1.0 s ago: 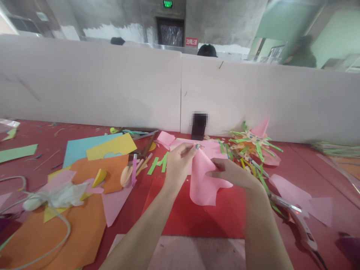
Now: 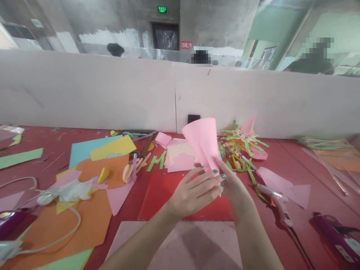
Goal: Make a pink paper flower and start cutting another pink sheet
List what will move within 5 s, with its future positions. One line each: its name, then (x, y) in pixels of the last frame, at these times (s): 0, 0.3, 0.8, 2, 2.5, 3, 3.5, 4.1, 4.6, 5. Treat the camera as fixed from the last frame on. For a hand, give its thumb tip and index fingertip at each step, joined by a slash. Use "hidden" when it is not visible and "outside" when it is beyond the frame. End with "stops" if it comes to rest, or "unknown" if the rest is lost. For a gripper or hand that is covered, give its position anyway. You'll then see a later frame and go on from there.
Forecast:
pink paper cone: (204, 141) (208, 147) (211, 151) (210, 154) (208, 155) (206, 156) (204, 157) (206, 157) (204, 156) (208, 155)
left hand: (214, 191)/(220, 190) (205, 196)/(207, 186) (198, 177)/(198, 176) (199, 181)/(202, 184) (199, 183)/(199, 181) (199, 181)/(200, 181) (200, 182)/(201, 181) (202, 187)/(201, 187) (201, 185)/(200, 186) (198, 179)/(200, 186)
right hand: (213, 158)/(199, 163) (207, 164)/(200, 161) (206, 166)/(202, 161) (203, 171)/(201, 165) (200, 172)/(200, 169) (200, 173)/(195, 172) (199, 174)/(198, 172) (202, 171)/(202, 169) (200, 172)/(201, 168) (203, 170)/(202, 168)

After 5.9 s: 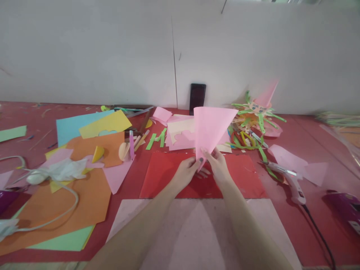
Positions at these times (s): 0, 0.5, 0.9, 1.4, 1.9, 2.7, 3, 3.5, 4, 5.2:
pink paper cone: (211, 130) (215, 130) (212, 130) (210, 129) (210, 131) (209, 133) (217, 129) (220, 130) stops
left hand: (203, 159)/(206, 165) (200, 156)/(205, 164) (205, 161)/(205, 163) (204, 161)/(204, 164) (205, 161)/(204, 165) (205, 163)/(205, 164) (206, 166)/(205, 169) (206, 166)/(204, 172) (205, 165)/(203, 173) (202, 162)/(201, 167)
right hand: (204, 150)/(203, 146) (208, 148)/(206, 145) (207, 148)/(205, 143) (204, 151)/(201, 143) (204, 151)/(201, 146) (206, 150)/(204, 148) (211, 148)/(209, 144) (214, 147)/(212, 144) (214, 147)/(212, 141) (210, 149)/(210, 143)

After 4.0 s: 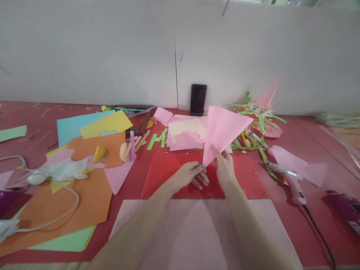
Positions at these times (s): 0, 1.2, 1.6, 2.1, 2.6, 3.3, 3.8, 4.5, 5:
pink paper cone: (222, 130) (224, 130) (222, 130) (216, 126) (216, 126) (215, 126) (213, 126) (215, 126) (209, 127)
left hand: (207, 165)/(204, 173) (203, 163)/(203, 168) (204, 161)/(204, 168) (201, 157)/(205, 161) (202, 157)/(203, 163) (205, 161)/(203, 169) stops
right hand: (216, 148)/(213, 141) (211, 149)/(211, 144) (209, 149)/(209, 145) (202, 152)/(201, 144) (204, 152)/(199, 145) (206, 150)/(203, 142) (205, 150)/(203, 143) (207, 149)/(205, 142) (204, 151)/(202, 143)

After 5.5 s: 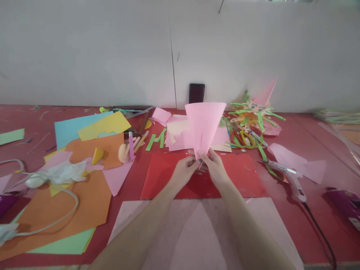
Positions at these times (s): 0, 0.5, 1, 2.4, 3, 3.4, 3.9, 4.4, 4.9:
pink paper cone: (204, 127) (205, 130) (193, 136) (200, 145) (200, 148) stops
left hand: (202, 159)/(203, 163) (201, 158)/(201, 164) (190, 151)/(189, 150) (191, 152)/(191, 155) (190, 152)/(189, 155) (189, 152)/(188, 155) (188, 152)/(185, 157) (189, 152)/(186, 155) (189, 152)/(188, 156)
right hand: (200, 154)/(198, 144) (203, 151)/(199, 147) (196, 156)/(192, 149) (207, 151)/(202, 148) (207, 151)/(204, 148) (208, 153)/(204, 150) (209, 153)/(203, 151) (209, 153)/(206, 152) (209, 152)/(207, 154)

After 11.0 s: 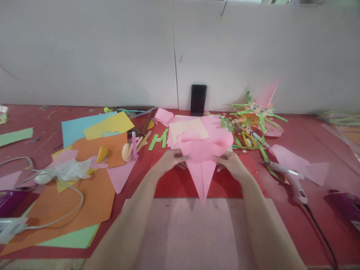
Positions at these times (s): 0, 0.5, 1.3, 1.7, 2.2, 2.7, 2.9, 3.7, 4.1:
pink paper cone: (203, 162) (203, 162) (204, 165) (206, 170) (204, 159) (203, 161) (203, 163) stops
left hand: (190, 158)/(191, 156) (188, 158)/(189, 158) (185, 160)/(187, 158) (182, 155)/(190, 159) (182, 150)/(190, 153) (190, 155)/(192, 154) (191, 158)/(193, 156) (186, 158)/(191, 154) (187, 160)/(192, 157)
right hand: (213, 157)/(210, 155) (214, 158)/(211, 155) (219, 158)/(216, 156) (220, 159)/(217, 158) (219, 157)/(215, 153) stops

